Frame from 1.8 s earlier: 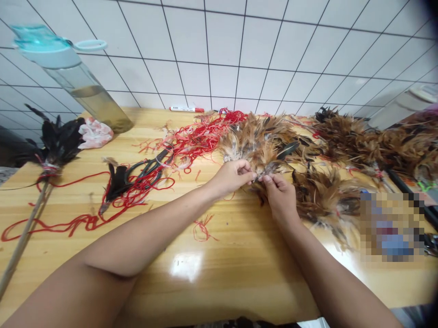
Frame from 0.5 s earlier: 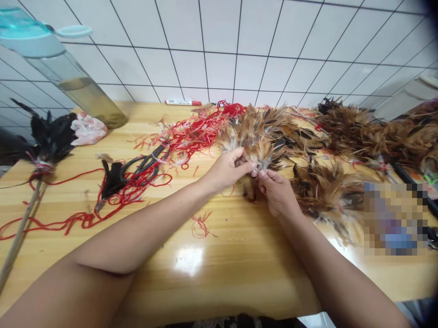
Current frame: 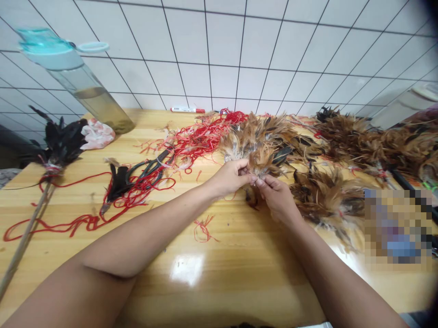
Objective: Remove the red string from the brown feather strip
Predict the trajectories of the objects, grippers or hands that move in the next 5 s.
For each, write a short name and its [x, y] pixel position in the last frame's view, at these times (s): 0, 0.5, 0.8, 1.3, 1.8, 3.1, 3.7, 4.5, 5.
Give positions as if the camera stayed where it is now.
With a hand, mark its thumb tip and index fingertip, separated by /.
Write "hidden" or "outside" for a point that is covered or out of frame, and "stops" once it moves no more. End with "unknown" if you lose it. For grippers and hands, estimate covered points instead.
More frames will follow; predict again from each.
small bunch of brown feathers: [264, 163] [266, 162] [266, 161] [260, 159] [256, 156] [287, 155] [281, 157] [265, 163] [281, 156]
left hand: [259, 179]/[255, 176] [267, 179]/[260, 184] [265, 178]/[256, 183] [260, 169]/[257, 171] [259, 167]/[255, 169] [243, 188]/[251, 192] [246, 186]/[248, 189] [257, 177]/[252, 177] [247, 180]/[249, 182]
right hand: [255, 178]/[256, 187] [257, 179]/[258, 190] [254, 179]/[253, 190] [256, 179]/[253, 184] [256, 178]/[256, 177] [278, 166]/[277, 178] [271, 170]/[269, 179] [256, 177]/[256, 185] [272, 168]/[271, 178]

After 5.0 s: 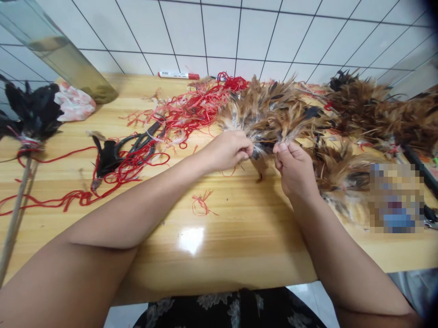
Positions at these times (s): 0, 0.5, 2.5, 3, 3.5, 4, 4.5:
small bunch of brown feathers: [289, 126] [285, 126] [285, 126] [278, 129] [273, 131] [267, 133] [266, 132]
left hand: [248, 155]/[250, 157] [248, 157]/[249, 162] [251, 141]/[253, 140] [247, 151]/[249, 155] [254, 139]/[250, 138] [260, 151]/[261, 144] [267, 152]/[259, 149]

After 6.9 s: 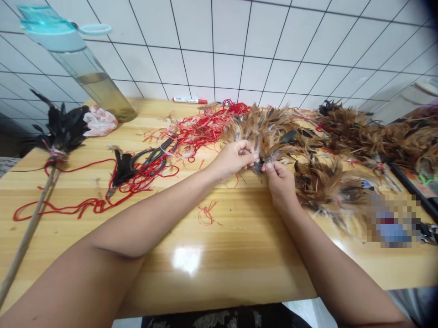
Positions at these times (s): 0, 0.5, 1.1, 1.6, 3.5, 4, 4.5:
small bunch of brown feathers: hidden [265, 149] [264, 154] [260, 148] hidden hidden [219, 121]
thin pale tie strip: hidden hidden hidden hidden [179, 132] [138, 98] hidden
left hand: [260, 156]/[254, 156] [259, 165]/[253, 163] [265, 170]/[259, 170] [266, 167]/[257, 167] [173, 143]/[174, 141] [141, 98]/[137, 102] [181, 139]/[181, 144]

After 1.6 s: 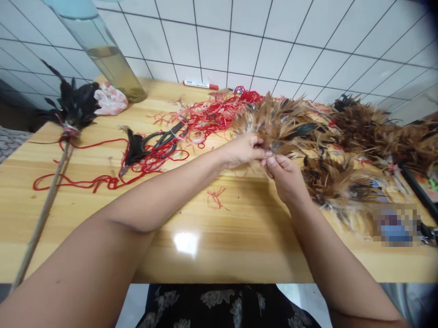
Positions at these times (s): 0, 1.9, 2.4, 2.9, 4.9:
small bunch of brown feathers: [276, 137] hidden hidden [235, 106] [211, 112]
thin pale tie strip: hidden [194, 116] [158, 73] hidden hidden
left hand: [280, 157]/[270, 157] [187, 126]/[188, 124] [161, 73]/[156, 78] [196, 122]/[195, 127] unknown

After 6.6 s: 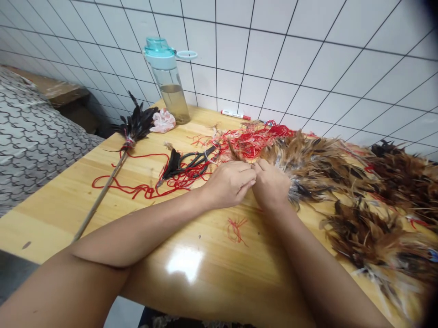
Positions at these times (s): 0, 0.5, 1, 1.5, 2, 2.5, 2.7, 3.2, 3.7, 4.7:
small bunch of brown feathers: [245, 157] [254, 147] [240, 160] [249, 151] [223, 178] [262, 149] [259, 151] [255, 151] [253, 150] [256, 145]
thin pale tie strip: hidden [248, 163] [245, 180] [254, 166] [236, 173] [253, 165] [252, 165] [250, 165] [255, 161] [255, 158]
left hand: [252, 180]/[248, 186] [244, 164]/[242, 169] [240, 168]/[240, 175] [250, 179]/[250, 184] [237, 166]/[234, 171] [248, 167]/[247, 172] [248, 170]/[245, 174] [250, 165]/[248, 163] [239, 164]/[250, 168] [251, 160]/[250, 155]
right hand: [253, 170]/[252, 174] [254, 165]/[251, 174] [244, 184]/[253, 193] [254, 165]/[253, 175] [244, 183]/[239, 189] [250, 167]/[257, 171] [247, 170]/[252, 171] [245, 169]/[248, 170] [243, 172]/[251, 176] [251, 167]/[252, 180]

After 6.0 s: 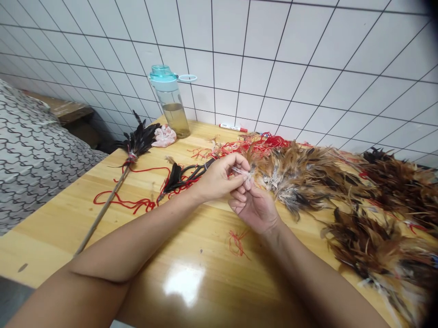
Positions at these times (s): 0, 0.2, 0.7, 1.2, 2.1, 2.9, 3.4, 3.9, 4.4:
small bunch of brown feathers: [255, 163] [254, 164] [253, 167] [251, 169] [242, 162] [238, 172] stops
thin pale tie strip: [246, 176] [247, 179] [248, 177] [244, 183] [237, 175] [241, 180] [242, 180] stops
left hand: [247, 178]/[248, 170] [243, 175]/[249, 174] [243, 174]/[244, 175] [242, 179]/[244, 179] [242, 168]/[235, 165] [243, 177]/[239, 175] [244, 178]/[240, 176] [242, 179]/[241, 177] [244, 181]/[244, 177]
right hand: [243, 177]/[249, 187] [243, 177]/[248, 188] [243, 179]/[246, 188] [240, 185]/[242, 190] [234, 184]/[237, 189] [246, 180]/[243, 177] [248, 181]/[246, 182] [252, 175]/[249, 176] [251, 179]/[249, 181]

